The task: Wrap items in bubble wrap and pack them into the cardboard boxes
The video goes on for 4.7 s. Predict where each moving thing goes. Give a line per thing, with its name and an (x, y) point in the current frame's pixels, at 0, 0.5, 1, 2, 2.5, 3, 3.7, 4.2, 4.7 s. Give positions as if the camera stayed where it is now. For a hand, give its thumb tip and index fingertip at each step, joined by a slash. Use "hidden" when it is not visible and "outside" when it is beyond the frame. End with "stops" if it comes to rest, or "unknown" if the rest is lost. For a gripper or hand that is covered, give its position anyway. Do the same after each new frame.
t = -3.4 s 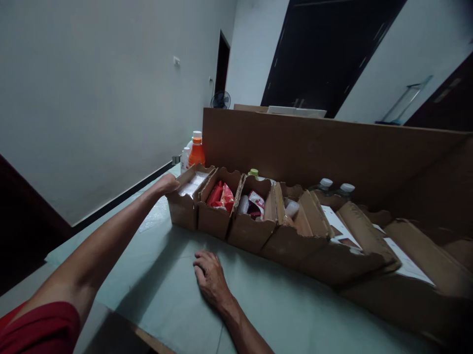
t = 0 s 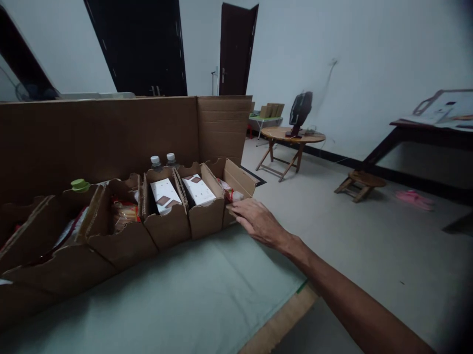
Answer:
bunch of folded bubble wrap: (237, 196) (225, 209) (202, 233) outside outside outside outside (58, 352) (52, 348)
right hand: (238, 217)/(227, 212) (219, 189)/(221, 185) (228, 225)/(229, 227) (198, 208)/(195, 207) (194, 191)/(200, 188) unknown

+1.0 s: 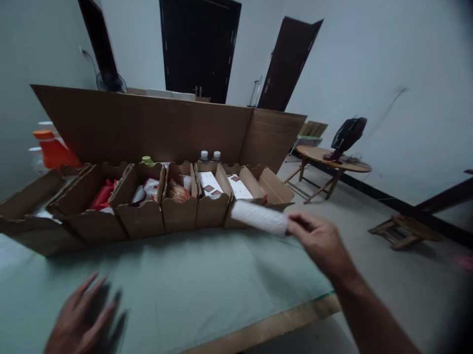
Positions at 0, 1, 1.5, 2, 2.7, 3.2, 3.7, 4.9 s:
bunch of folded bubble wrap: (260, 217) (150, 298) (154, 295) (148, 290) (123, 270) (139, 269) (138, 264) (132, 253)
small folded bubble wrap piece: (186, 182) (186, 182) (186, 182) (186, 182) (186, 182) (186, 182) (186, 182) (183, 171)
right hand: (280, 218)/(278, 221) (245, 201)/(241, 200) (236, 188)/(241, 186) unknown

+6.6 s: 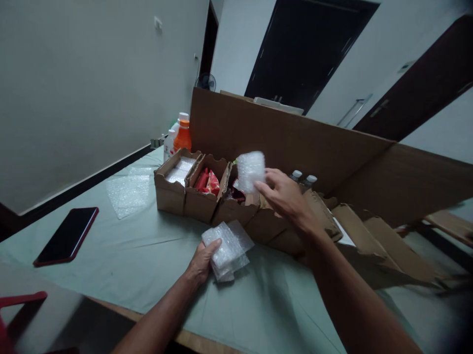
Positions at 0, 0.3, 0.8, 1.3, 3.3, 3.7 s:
bunch of folded bubble wrap: (228, 250) (227, 250) (181, 254) (131, 194) (134, 202) (134, 202)
bubble wrap strip: (180, 170) (180, 170) (180, 170) (180, 170) (186, 167) (129, 134)
left hand: (221, 239)/(221, 237) (220, 245)/(225, 233) (169, 257)/(165, 241) (126, 184)/(118, 184) (192, 167)/(188, 163) (126, 143)/(127, 143)
right hand: (253, 184)/(255, 190) (235, 259)/(244, 271) (197, 273)/(196, 265) (202, 262)/(197, 261) (207, 262)/(201, 264) (204, 260)/(200, 260)

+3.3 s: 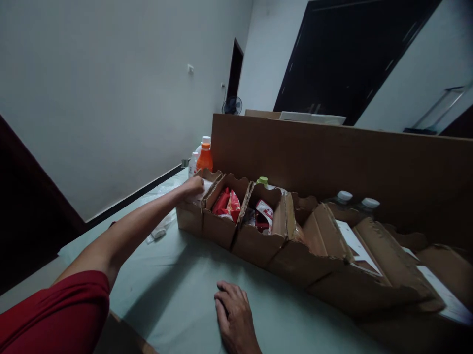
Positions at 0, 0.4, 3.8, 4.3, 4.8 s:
bubble wrap strip: (203, 188) (155, 161) (138, 192) stops
left hand: (210, 188)/(207, 184) (153, 168)/(154, 168) (154, 192)/(158, 189) (132, 205)/(139, 202) (119, 225)/(125, 213)

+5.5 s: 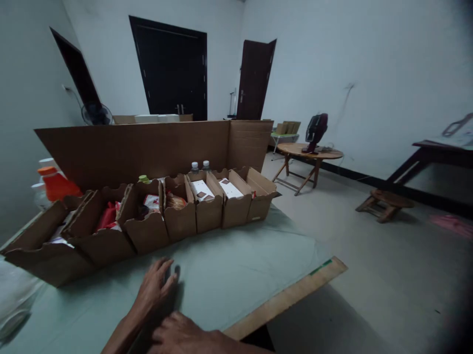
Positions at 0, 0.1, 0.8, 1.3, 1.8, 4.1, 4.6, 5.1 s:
cardboard box of red and pink packets: (259, 196) (259, 196) (266, 208) (240, 242) (243, 240) (210, 229) stops
left hand: (173, 273)/(174, 263) (178, 281)/(180, 267) (179, 288)/(179, 272) (178, 287)/(176, 272) unknown
right hand: outside outside (274, 213)/(268, 215) (239, 214)/(229, 214) (270, 233)/(260, 232) unknown

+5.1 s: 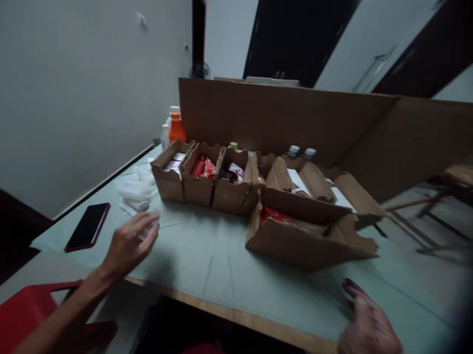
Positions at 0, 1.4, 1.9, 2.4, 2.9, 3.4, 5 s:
bubble wrap strip: (150, 218) (226, 282) (229, 285) (223, 265) (221, 258) (221, 267) (408, 282)
left hand: (156, 225)/(160, 218) (196, 267)/(195, 257) (208, 240)/(215, 226) (211, 314)/(222, 285) (210, 268)/(215, 250) (206, 274)/(210, 258) (267, 241)/(278, 240)

